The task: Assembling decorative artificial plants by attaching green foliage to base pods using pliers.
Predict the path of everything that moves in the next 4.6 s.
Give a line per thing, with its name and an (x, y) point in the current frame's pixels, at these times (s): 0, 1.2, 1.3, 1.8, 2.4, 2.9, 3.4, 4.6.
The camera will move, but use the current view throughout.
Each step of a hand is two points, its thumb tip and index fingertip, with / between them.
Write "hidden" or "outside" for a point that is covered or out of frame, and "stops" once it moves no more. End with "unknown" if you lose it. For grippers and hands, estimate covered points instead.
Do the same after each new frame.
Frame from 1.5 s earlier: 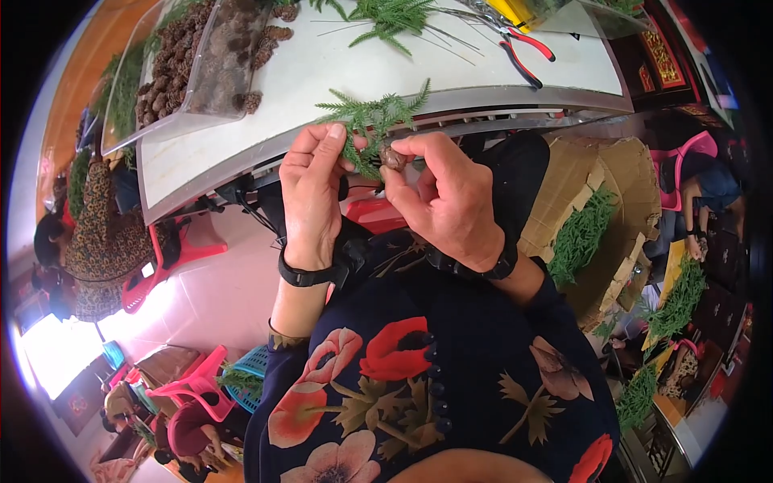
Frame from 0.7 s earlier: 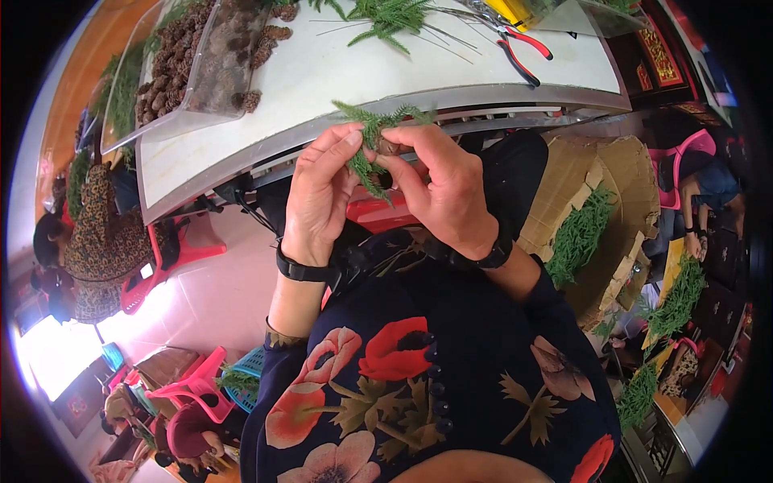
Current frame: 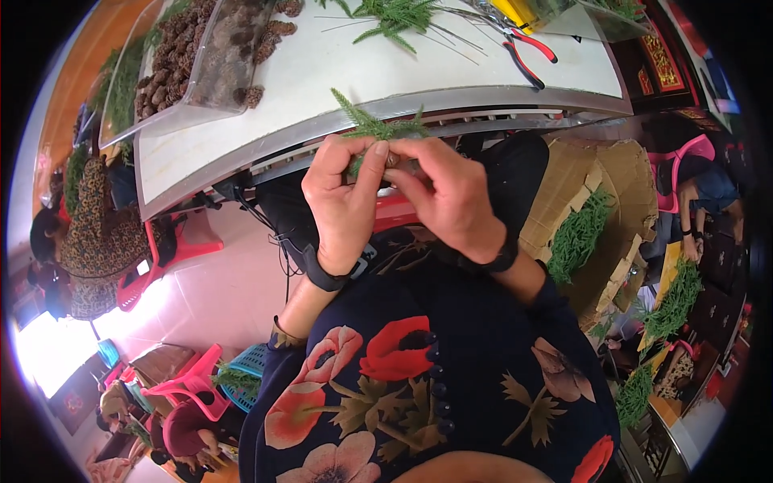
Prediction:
green foliage sprig with pine cone: (379, 135) (411, 196) (410, 190) (408, 217) (408, 173) (408, 206) (410, 211) (404, 191)
left hand: (379, 150)/(373, 146) (400, 164)/(404, 164) (397, 164)/(403, 164) (403, 181)/(412, 187) (399, 170)/(394, 165) (404, 171)/(408, 181) (408, 187)/(404, 187) (398, 170)/(400, 170)
right hand: (398, 169)/(398, 147) (415, 166)/(412, 164) (419, 152)/(416, 150) (426, 167)/(408, 168) (423, 162)/(429, 160) (416, 166)/(415, 160) (419, 182)/(422, 173) (417, 166)/(408, 154)

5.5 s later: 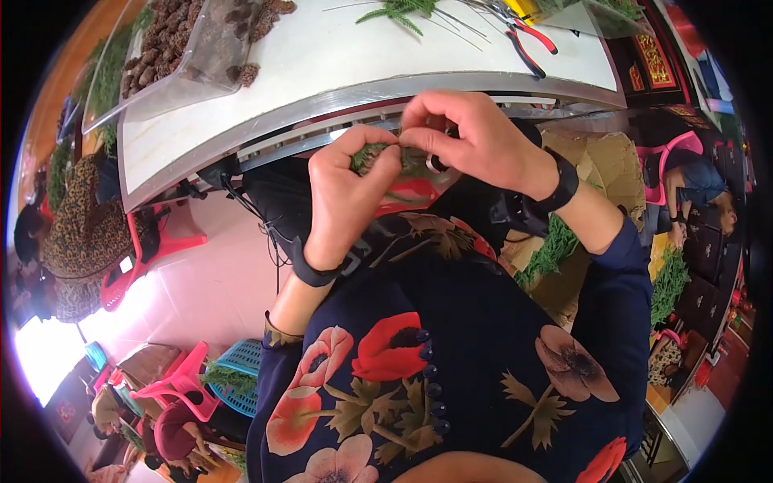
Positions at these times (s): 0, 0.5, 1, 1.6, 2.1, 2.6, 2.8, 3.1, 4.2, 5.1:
green foliage sprig with pine cone: (396, 162) (398, 192) (399, 192) (398, 146) (391, 167) (388, 180) (395, 187) (391, 190) (395, 164) (388, 153)
red and black pliers: (515, 28) (515, 28) (515, 28) (515, 28) (520, 34) (487, 82) (458, 118) (439, 122) (431, 120) (434, 133)
left hand: (393, 149)/(392, 146) (402, 158)/(408, 153) (395, 152)/(399, 154) (404, 133)/(398, 130) (382, 130)/(384, 129) (374, 127)/(387, 135) (386, 133)/(397, 141) (381, 140)/(392, 138) (385, 128)/(391, 122) (368, 115)/(377, 112)
right hand: (413, 148)/(411, 132) (438, 143)/(426, 138) (434, 153)/(421, 140) (440, 105)/(441, 102) (520, 63)/(529, 37) (487, 95)/(485, 74) (472, 133)/(452, 104) (456, 136)/(434, 110) (445, 148)/(443, 126) (440, 163)/(454, 141)

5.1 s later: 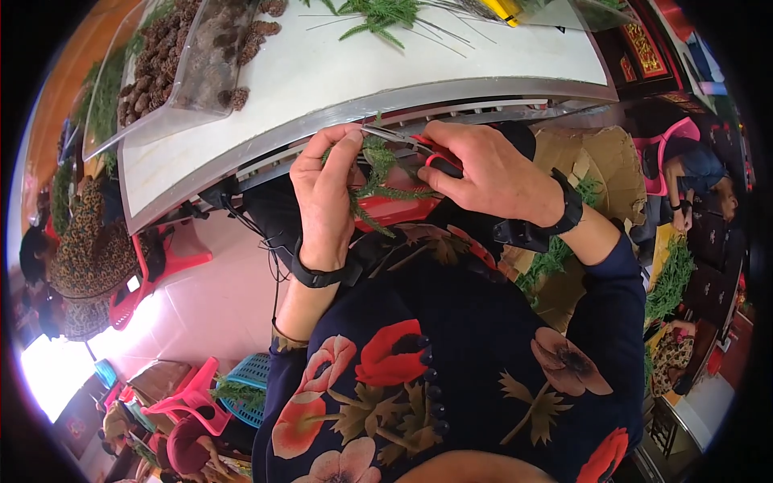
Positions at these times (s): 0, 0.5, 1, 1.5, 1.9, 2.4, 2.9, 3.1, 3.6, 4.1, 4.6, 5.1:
green foliage sprig with pine cone: (376, 169) (379, 169) (386, 153) (377, 147) (382, 152) (382, 158) (381, 160) (381, 162) (376, 181) (380, 188) (363, 149) (360, 150)
red and black pliers: (419, 146) (423, 145) (422, 137) (421, 129) (427, 139) (425, 145) (420, 146) (421, 147) (427, 144) (426, 149) (422, 146) (414, 150)
left hand: (354, 133)/(362, 129) (359, 134)/(365, 128) (367, 125)/(380, 115) (365, 134)/(363, 119) (369, 141)/(370, 127) (367, 145)/(369, 131) (366, 145)/(371, 135) (367, 146)/(370, 134) (357, 152)/(372, 140) (372, 159)/(384, 149) (377, 149)/(358, 132) (380, 155)/(332, 125)
right hand: (428, 175)/(440, 151) (426, 171)/(431, 149) (459, 119)/(428, 76) (419, 159)/(412, 140) (420, 169)/(421, 172) (423, 182)/(416, 155) (424, 180)/(413, 149) (427, 175)/(422, 146) (430, 175)/(419, 136) (431, 167)/(419, 135) (420, 174)/(420, 153) (410, 176)/(421, 158)

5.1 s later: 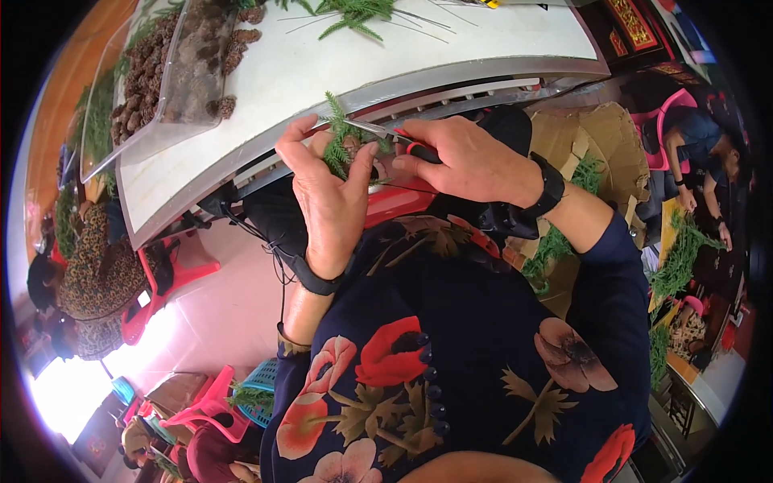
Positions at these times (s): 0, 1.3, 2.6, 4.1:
green foliage sprig with pine cone: (348, 145) (378, 168) (370, 154) hidden
red and black pliers: (400, 139) (403, 131) (421, 134) (468, 15)
left hand: (369, 148)/(318, 122) (362, 150)/(351, 120) (374, 158)/(373, 136) (262, 112)/(238, 92)
right hand: (402, 166)/(412, 148) (419, 166)/(412, 138) (426, 162)/(438, 138) (460, 30)/(473, 12)

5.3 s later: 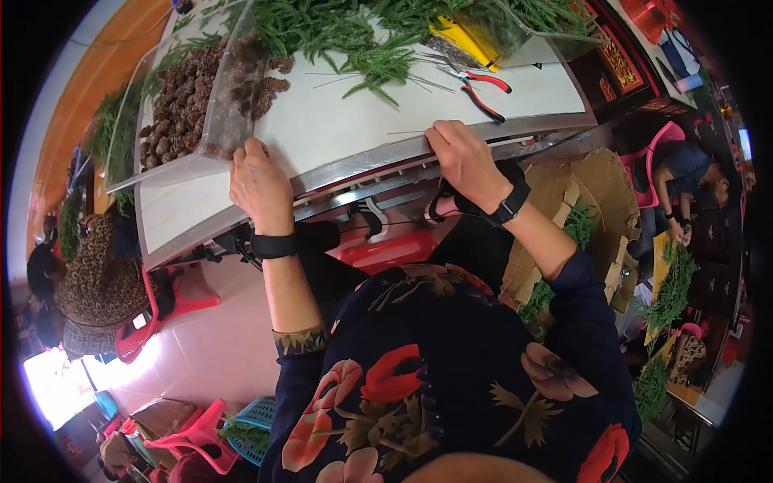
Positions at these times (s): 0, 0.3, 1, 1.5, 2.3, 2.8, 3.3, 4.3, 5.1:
small brown pine cone: hidden hidden (305, 167) (315, 181) (301, 196) (298, 198) (307, 204) (309, 203) (316, 212)
thin wire: (408, 133) (406, 140) (399, 158) (368, 177) (321, 199) (314, 198) (314, 198) (321, 204) (325, 209)
left hand: (262, 157)/(262, 154) (265, 160)/(262, 160) (308, 179)/(297, 155) (318, 194)/(307, 163) (304, 210)/(292, 178) (299, 211)/(288, 181) (304, 216)/(297, 186) (301, 214)/(297, 183) (305, 220)/(305, 190)
right hand: (441, 149)/(432, 137) (426, 160)/(422, 141) (440, 162)/(421, 154) (397, 174)/(386, 165) (351, 193)/(335, 192) (343, 199)/(328, 194) (337, 200)/(322, 193) (346, 208)/(334, 202) (345, 208)/(334, 201)

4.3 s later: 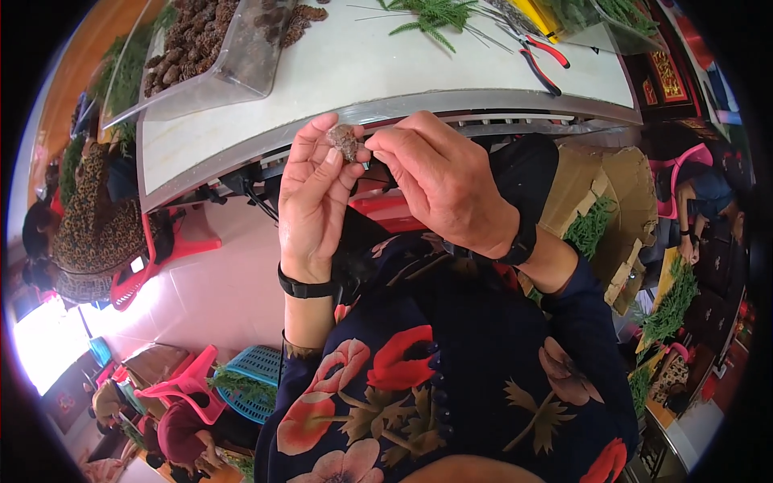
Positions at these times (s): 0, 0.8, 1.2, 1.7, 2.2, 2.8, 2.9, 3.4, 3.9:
small brown pine cone: (343, 141) (351, 152) (356, 156) (360, 160) (356, 164) (379, 167) (383, 166) (392, 176) (378, 180)
thin wire: (362, 142) (366, 148) (372, 149) (374, 152) (369, 156) (392, 155) (395, 155) (401, 162) (395, 162)
left hand: (332, 152)/(332, 117) (337, 160)/(341, 125) (339, 162)/(345, 133) (334, 163)/(352, 135) (332, 167)/(350, 144) (358, 165)/(377, 147) (362, 165)/(380, 147) (361, 167)/(385, 155) (351, 171)/(366, 168)
right hand: (391, 152)/(380, 142) (388, 151)/(379, 141) (391, 151)/(385, 140) (395, 154)/(392, 144) (394, 150)/(389, 145) (412, 149)/(408, 145) (415, 150)/(412, 146) (419, 158)/(415, 154) (439, 136)/(434, 130)

